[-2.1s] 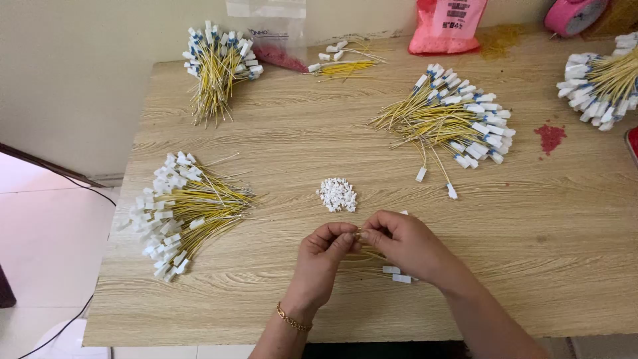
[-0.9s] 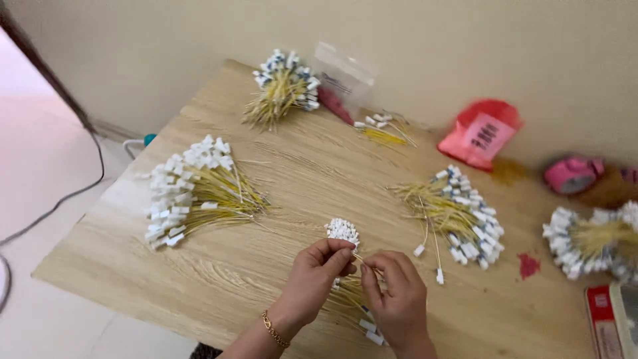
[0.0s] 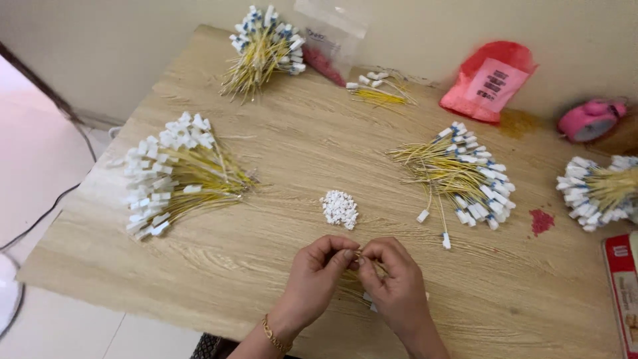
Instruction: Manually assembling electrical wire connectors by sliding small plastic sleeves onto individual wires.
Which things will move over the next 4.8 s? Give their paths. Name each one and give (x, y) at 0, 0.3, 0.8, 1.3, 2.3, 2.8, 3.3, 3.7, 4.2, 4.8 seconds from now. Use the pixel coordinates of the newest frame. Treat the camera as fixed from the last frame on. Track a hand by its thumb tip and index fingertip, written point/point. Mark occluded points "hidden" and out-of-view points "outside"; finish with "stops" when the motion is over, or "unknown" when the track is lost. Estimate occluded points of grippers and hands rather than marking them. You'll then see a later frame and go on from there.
yellow wire with white plug: (371, 262) (375, 251) (382, 250) hidden hidden hidden hidden hidden hidden hidden
yellow wire with white plug: (429, 203) (428, 205) (417, 229) (402, 264) (370, 257) (378, 259) (381, 249) (371, 255) (372, 258) (377, 263)
small white plastic sleeve: hidden hidden hidden hidden hidden hidden (325, 201) (355, 246) (358, 254) (363, 258)
left hand: (348, 252)/(355, 249) (341, 259)/(343, 254) (355, 258)/(354, 231) (372, 262)/(372, 266) (357, 259)/(361, 257) (329, 219)/(326, 203) (322, 203)/(318, 200) (348, 247)/(353, 240) (351, 254)/(358, 248) (354, 259)/(360, 254)
right hand: (363, 262)/(366, 258) (408, 225)/(426, 223) (448, 249)/(441, 245) (443, 273)/(434, 262) (374, 260)/(372, 258) (377, 263)/(374, 260) (381, 252)/(376, 253) (372, 260)/(371, 260) (374, 263)/(374, 265) (369, 264)/(371, 265)

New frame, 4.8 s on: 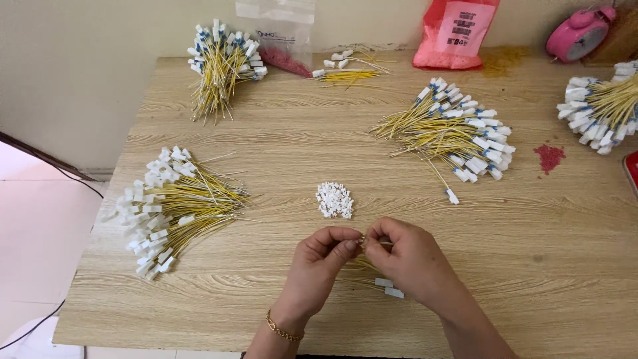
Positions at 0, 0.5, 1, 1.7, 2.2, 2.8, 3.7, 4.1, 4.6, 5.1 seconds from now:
yellow wire with white plug: (445, 182) (449, 180) (394, 218) (374, 227) (362, 232) (366, 240) (371, 235) (373, 233) (375, 236) (377, 237)
small white plastic sleeve: (361, 240) (347, 241) hidden hidden hidden hidden hidden hidden hidden hidden
small white plastic sleeve: hidden hidden hidden hidden hidden hidden (323, 206) (322, 210) (353, 232) (357, 236)
left hand: (352, 243)/(357, 237) (341, 245)/(344, 240) (390, 233)/(386, 207) (356, 232)/(358, 232) (352, 237)/(355, 232) (348, 246)/(352, 241) (323, 212)/(320, 206) (323, 214)/(322, 209) (346, 236)/(352, 225) (351, 239)/(357, 231)
right hand: (367, 245)/(370, 245) (440, 200)/(454, 187) (414, 236)/(412, 221) (374, 236)/(374, 220) (369, 235)/(366, 234) (366, 246)/(366, 244) (368, 238)/(367, 238) (370, 235)/(369, 236) (372, 238)/(371, 238) (374, 238)/(376, 240)

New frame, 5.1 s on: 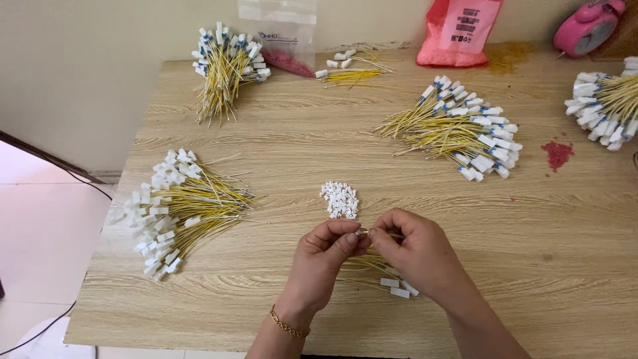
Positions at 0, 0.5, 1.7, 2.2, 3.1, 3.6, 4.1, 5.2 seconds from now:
yellow wire with white plug: hidden hidden (461, 172) (397, 227) (370, 234) (370, 237) (369, 236) (382, 235)
left hand: (353, 236)/(358, 228) (353, 237)/(357, 231) (353, 250)/(351, 237) (396, 231)/(395, 212) (355, 241)/(363, 234) (353, 238)/(359, 237) (351, 237)/(360, 234) (324, 220)/(322, 212)
right hand: (375, 234)/(377, 236) (367, 238)/(367, 240) (460, 181)/(469, 175) (420, 239)/(424, 227) (373, 235)/(373, 236) (370, 239)/(370, 239) (372, 238)/(371, 242) (378, 240)/(378, 242)

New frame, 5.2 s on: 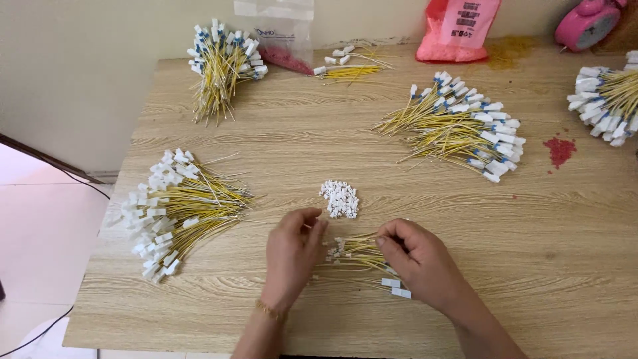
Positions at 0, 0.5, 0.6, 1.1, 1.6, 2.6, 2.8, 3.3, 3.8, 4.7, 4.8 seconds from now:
yellow wire with white plug: (384, 238) (383, 237) (384, 237) (376, 238) (375, 236) (374, 239) (371, 240) (366, 239) (379, 240) hidden hidden
yellow wire with white plug: hidden hidden hidden hidden hidden hidden hidden hidden (480, 176) (401, 250) (398, 246)
small white plastic sleeve: hidden (329, 216) (328, 217) (354, 235) (358, 235) (365, 239) (356, 238) (358, 239) hidden hidden hidden
left hand: (325, 223)/(323, 216) (329, 220)/(320, 219) (328, 220)/(321, 220) (352, 239)/(358, 228) (352, 237)/(358, 229) (358, 246)/(365, 240) (352, 241)/(357, 235) (352, 245)/(356, 240) (347, 251)/(344, 238) (396, 253)/(397, 240) (379, 252)/(380, 247)
right hand: (380, 243)/(381, 245) (380, 240)/(381, 242) (380, 238)/(381, 242) (378, 239)/(379, 243) (377, 238)/(378, 243) (372, 242)/(375, 245) (369, 241)/(371, 243) (366, 243)/(368, 245) (490, 189)/(501, 181) (421, 264)/(416, 237) (427, 262)/(423, 236)

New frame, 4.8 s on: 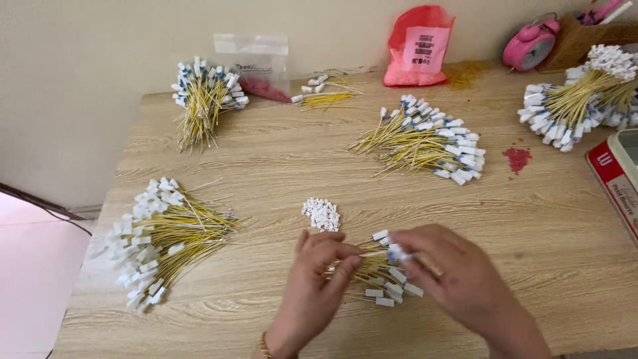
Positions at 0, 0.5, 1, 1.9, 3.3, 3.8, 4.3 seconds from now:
yellow wire with white plug: (373, 253) (349, 249) (355, 255) (350, 251) (354, 255) stops
small white plastic sleeve: (313, 236) (313, 236) (313, 236) (313, 236) (336, 256) stops
left hand: (356, 260)/(357, 255) (339, 256)/(340, 252) (336, 257)/(340, 253) (333, 257)/(337, 255) (329, 258)/(335, 252) (333, 260)/(337, 255) (332, 260)/(337, 257)
right hand: (401, 266)/(394, 241) (347, 255)/(349, 245) (348, 256)/(351, 251) (351, 258)/(352, 259) (351, 258)/(354, 261) (351, 262)/(355, 263) (348, 264)/(352, 263)

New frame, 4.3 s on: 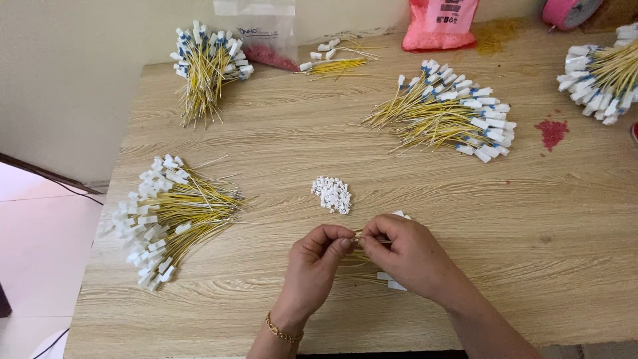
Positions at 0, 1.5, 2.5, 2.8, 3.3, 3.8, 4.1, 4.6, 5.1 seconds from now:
yellow wire with white plug: (371, 239) (361, 234) (360, 229) (354, 226) hidden hidden hidden hidden hidden
yellow wire with white plug: hidden hidden (445, 156) (436, 177) (393, 237) (359, 232) (349, 233) stops
small white plastic sleeve: (354, 239) (350, 236) (328, 237) hidden hidden hidden hidden hidden hidden
left hand: (347, 240)/(352, 237) (342, 237)/(346, 233) (325, 243)/(323, 232) (338, 237)/(331, 215) (376, 247)/(380, 245) (346, 240)/(347, 242) (335, 237)/(339, 236) (332, 236)/(339, 232) (326, 233)/(332, 233)
right hand: (364, 244)/(368, 244) (358, 234)/(360, 238) (448, 161)/(457, 154) (442, 190)/(451, 173) (419, 245)/(420, 221) (357, 234)/(359, 226) (350, 239)/(350, 234) (354, 235)/(355, 236) (343, 239)/(345, 237)

